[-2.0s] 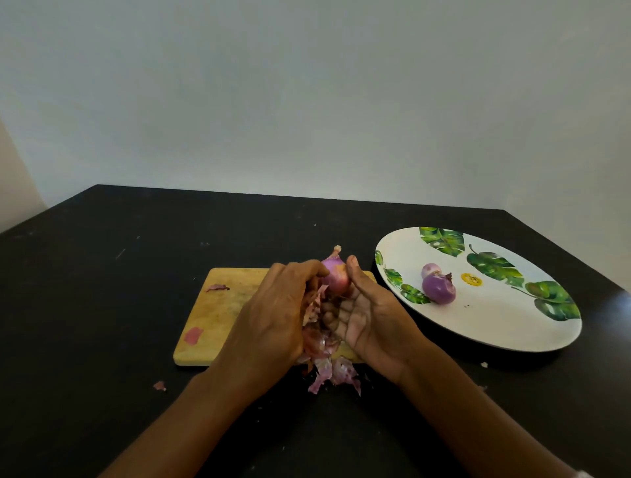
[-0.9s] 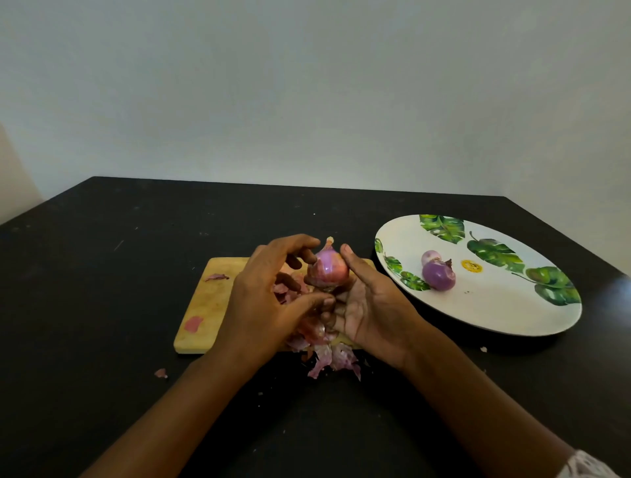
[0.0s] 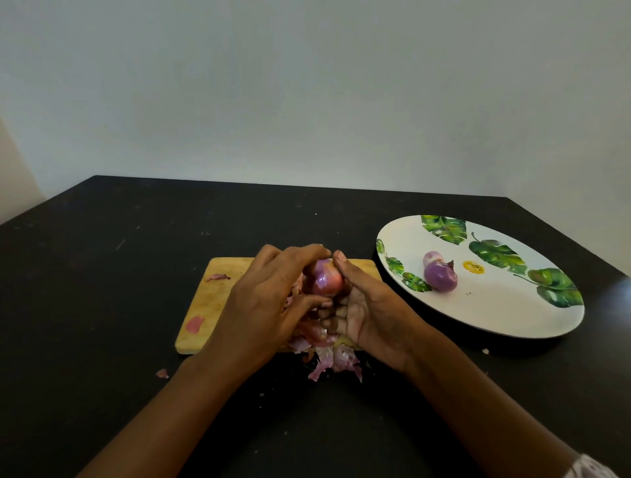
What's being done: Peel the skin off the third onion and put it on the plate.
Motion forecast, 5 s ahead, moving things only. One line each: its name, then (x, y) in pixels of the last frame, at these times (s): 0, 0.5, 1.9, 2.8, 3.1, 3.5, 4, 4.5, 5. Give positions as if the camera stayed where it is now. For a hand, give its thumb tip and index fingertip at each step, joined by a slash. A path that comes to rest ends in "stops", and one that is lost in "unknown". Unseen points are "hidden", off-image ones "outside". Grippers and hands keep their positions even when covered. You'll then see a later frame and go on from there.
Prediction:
partly peeled red onion: (325, 277) (328, 271) (333, 265) (334, 262) (341, 258) (339, 261) (349, 251) (337, 260) (327, 272)
left hand: (327, 294)/(324, 244) (323, 288)/(313, 226) (310, 267)/(286, 195) (320, 294)/(313, 234) (327, 306)/(326, 248) (326, 310)/(327, 263) (330, 289)/(320, 245) (330, 287)/(326, 251) (329, 293)/(316, 232)
right hand: (331, 255)/(302, 279) (338, 252)/(304, 276) (348, 249)/(310, 271) (347, 247)/(310, 271) (355, 242)/(315, 261) (352, 245)/(311, 271) (368, 236)/(330, 256) (348, 245)/(317, 260) (324, 267)/(310, 265)

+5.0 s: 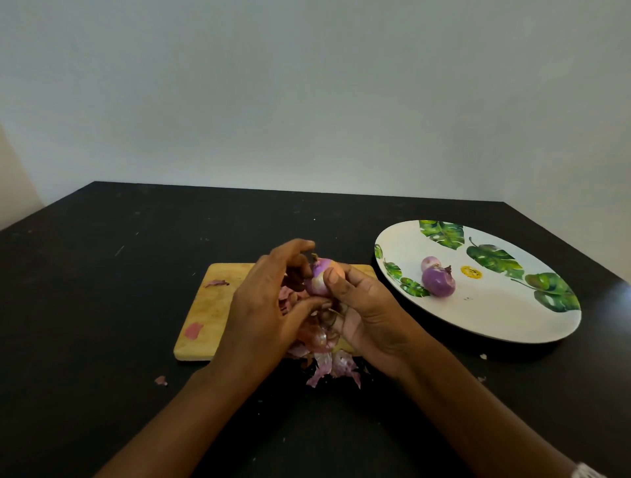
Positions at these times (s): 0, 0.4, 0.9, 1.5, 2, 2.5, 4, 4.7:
partly peeled red onion: (324, 278) (321, 280) (322, 278) (319, 281) (343, 264) (349, 262) (323, 274) (322, 276)
left hand: (326, 299)/(313, 239) (321, 300)/(311, 244) (323, 297)/(304, 229) (302, 281)/(297, 232) (326, 299)/(333, 257) (323, 303)/(341, 265) (315, 291)/(311, 236) (314, 292)/(309, 235)
right hand: (322, 273)/(308, 271) (323, 276)/(308, 273) (328, 270)/(307, 272) (325, 270)/(304, 275) (354, 249)/(333, 261) (361, 246)/(336, 259) (326, 275)/(315, 265) (324, 278)/(317, 266)

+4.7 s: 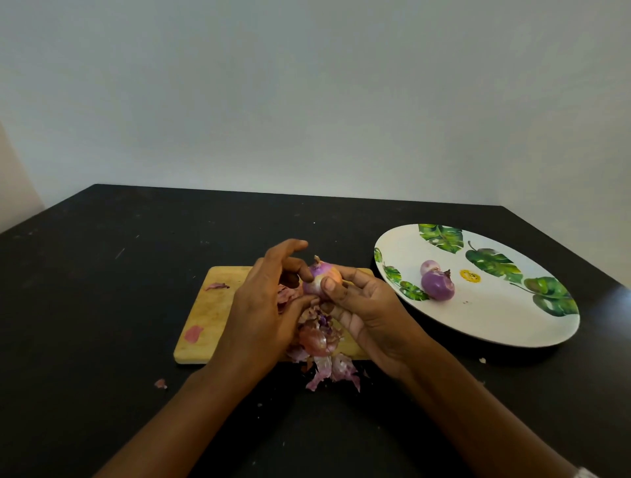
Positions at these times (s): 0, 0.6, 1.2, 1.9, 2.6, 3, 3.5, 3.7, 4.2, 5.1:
partly peeled red onion: (322, 280) (324, 280) (323, 282) (363, 260) (320, 277) (324, 272) (343, 263) (337, 265) (336, 271) (326, 286)
left hand: (314, 295)/(309, 239) (313, 297)/(315, 268) (305, 289)/(298, 248) (334, 318)/(338, 298) (320, 294)/(312, 256) (306, 286)/(300, 278) (297, 278)/(300, 272) (298, 275)/(305, 265) (289, 277)/(294, 257) (313, 300)/(318, 258)
right hand: (324, 282)/(317, 270) (323, 282)/(313, 273) (314, 288)/(317, 271) (382, 244)/(345, 263) (326, 278)/(316, 265) (338, 266)/(314, 266) (362, 249)/(326, 263) (353, 253)/(330, 262) (338, 271)/(328, 254) (317, 298)/(319, 269)

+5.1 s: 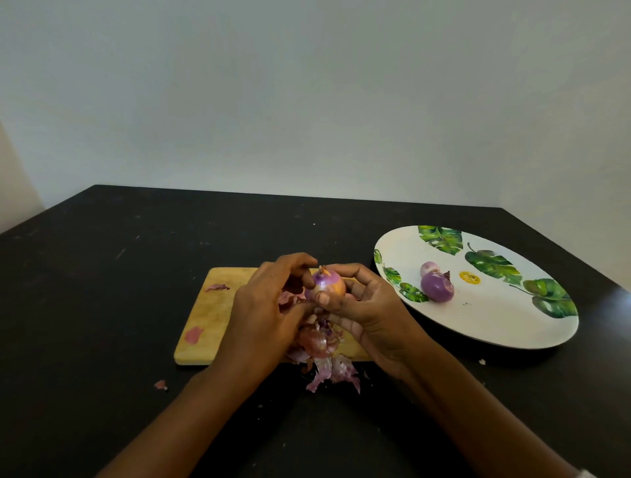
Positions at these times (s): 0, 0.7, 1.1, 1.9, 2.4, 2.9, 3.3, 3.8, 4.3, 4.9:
partly peeled red onion: (326, 287) (328, 286) (324, 293) (333, 280) (325, 285) (333, 277) (323, 284) (324, 290) (339, 275) (323, 293)
left hand: (314, 301)/(319, 259) (318, 305)/(312, 246) (314, 305)/(325, 263) (302, 280)/(300, 240) (308, 288)/(311, 246) (312, 309)/(325, 305) (313, 286)/(299, 233) (311, 292)/(313, 264) (334, 309)/(344, 290) (330, 312)/(319, 259)
right hand: (317, 299)/(319, 271) (317, 296)/(321, 270) (309, 311)/(318, 280) (330, 285)/(329, 264) (317, 294)/(319, 270) (335, 274)/(322, 270) (323, 291)/(319, 269) (309, 307)/(319, 276) (343, 271)/(332, 270) (322, 285)/(319, 278)

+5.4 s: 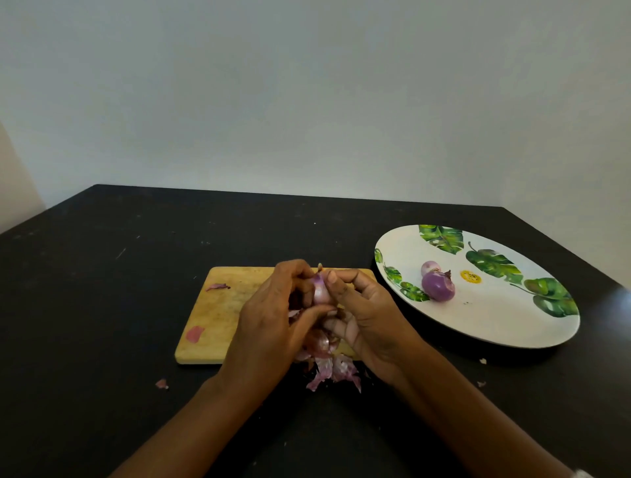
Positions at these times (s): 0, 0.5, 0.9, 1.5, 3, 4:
partly peeled red onion: (323, 291) (329, 281) (325, 281) (299, 287) (307, 288) (330, 295)
left hand: (338, 306)/(320, 267) (297, 270)/(281, 226) (340, 310)/(318, 242) (323, 295)/(306, 257) (324, 299)/(308, 264) (354, 319)/(335, 270)
right hand: (325, 278)/(316, 277) (341, 267)/(325, 263) (339, 259)/(318, 269) (301, 295)/(313, 273) (312, 285)/(320, 271) (351, 264)/(349, 266)

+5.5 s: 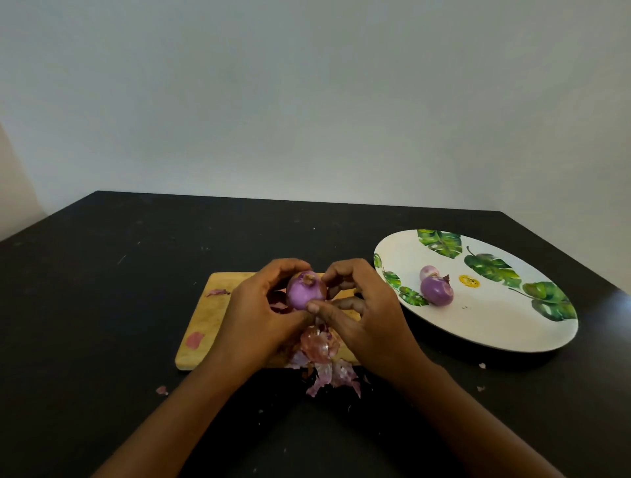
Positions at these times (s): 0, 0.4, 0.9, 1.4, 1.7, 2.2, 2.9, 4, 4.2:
left hand: (319, 309)/(314, 267) (319, 331)/(320, 278) (322, 323)/(315, 269) (324, 316)/(315, 269) (328, 318)/(320, 270) (340, 317)/(317, 262) (331, 317)/(316, 261) (313, 293)/(330, 272) (315, 297)/(329, 267)
right hand: (306, 301)/(320, 275) (309, 303)/(314, 291) (306, 305)/(325, 272) (319, 286)/(317, 280) (328, 280)/(326, 281) (349, 288)/(346, 283) (345, 281)/(360, 265) (334, 274)/(323, 286) (345, 269)/(326, 272)

